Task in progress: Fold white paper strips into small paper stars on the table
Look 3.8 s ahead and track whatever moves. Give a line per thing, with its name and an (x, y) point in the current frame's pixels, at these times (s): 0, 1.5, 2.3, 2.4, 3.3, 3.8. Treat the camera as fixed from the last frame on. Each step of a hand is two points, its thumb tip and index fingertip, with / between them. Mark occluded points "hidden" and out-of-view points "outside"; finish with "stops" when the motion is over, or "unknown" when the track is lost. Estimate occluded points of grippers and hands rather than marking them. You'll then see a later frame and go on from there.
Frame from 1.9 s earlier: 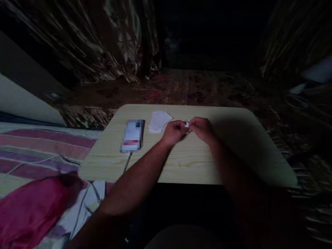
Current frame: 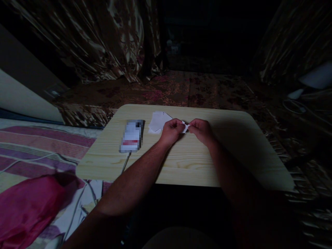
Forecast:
left hand: (185, 126)/(183, 127) (187, 127)/(185, 129) (185, 125)/(183, 127) (185, 125)/(184, 127) (181, 122)/(180, 119) (181, 121)/(179, 120)
right hand: (189, 128)/(189, 128) (189, 128)/(189, 128) (189, 126)/(189, 127) (189, 127)/(189, 127) (187, 128)/(189, 114) (187, 128)/(186, 120)

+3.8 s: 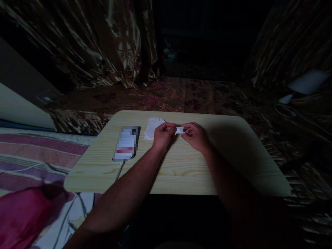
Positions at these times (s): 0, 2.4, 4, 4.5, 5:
small white paper star: (180, 130) hidden (210, 120) stops
left hand: (176, 128)/(175, 126) (180, 130)/(178, 127) (181, 131)/(179, 129) (183, 134)/(182, 134) (166, 126)/(165, 123)

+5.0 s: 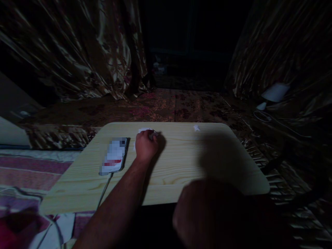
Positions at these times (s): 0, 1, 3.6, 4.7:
white paper strip: (144, 131) (148, 135) (173, 144) (168, 145)
left hand: (157, 137)/(155, 133) (154, 140)/(146, 138) (169, 148)/(167, 142) (170, 140)/(169, 143)
right hand: (197, 229)/(176, 209) (170, 138)/(172, 145) (175, 139)/(172, 135) (176, 139)/(181, 141)

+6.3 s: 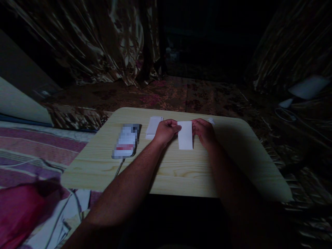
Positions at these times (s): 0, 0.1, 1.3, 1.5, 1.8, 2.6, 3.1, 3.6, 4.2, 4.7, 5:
left hand: (183, 127)/(179, 126) (183, 127)/(178, 126) (180, 124)/(179, 126) (179, 123)/(179, 125) (179, 122)/(179, 124) (179, 124)/(178, 125) (179, 124)/(179, 126) (189, 130)/(186, 122) (189, 129)/(185, 120) stops
right hand: (194, 122)/(191, 124) (194, 122)/(191, 123) (190, 125)/(188, 127) (188, 126)/(187, 127) (185, 128)/(185, 128) (184, 131)/(183, 131) (182, 133)/(183, 132) (188, 125)/(188, 128) (188, 125)/(188, 129) (187, 125)/(189, 132) (187, 126)/(186, 131)

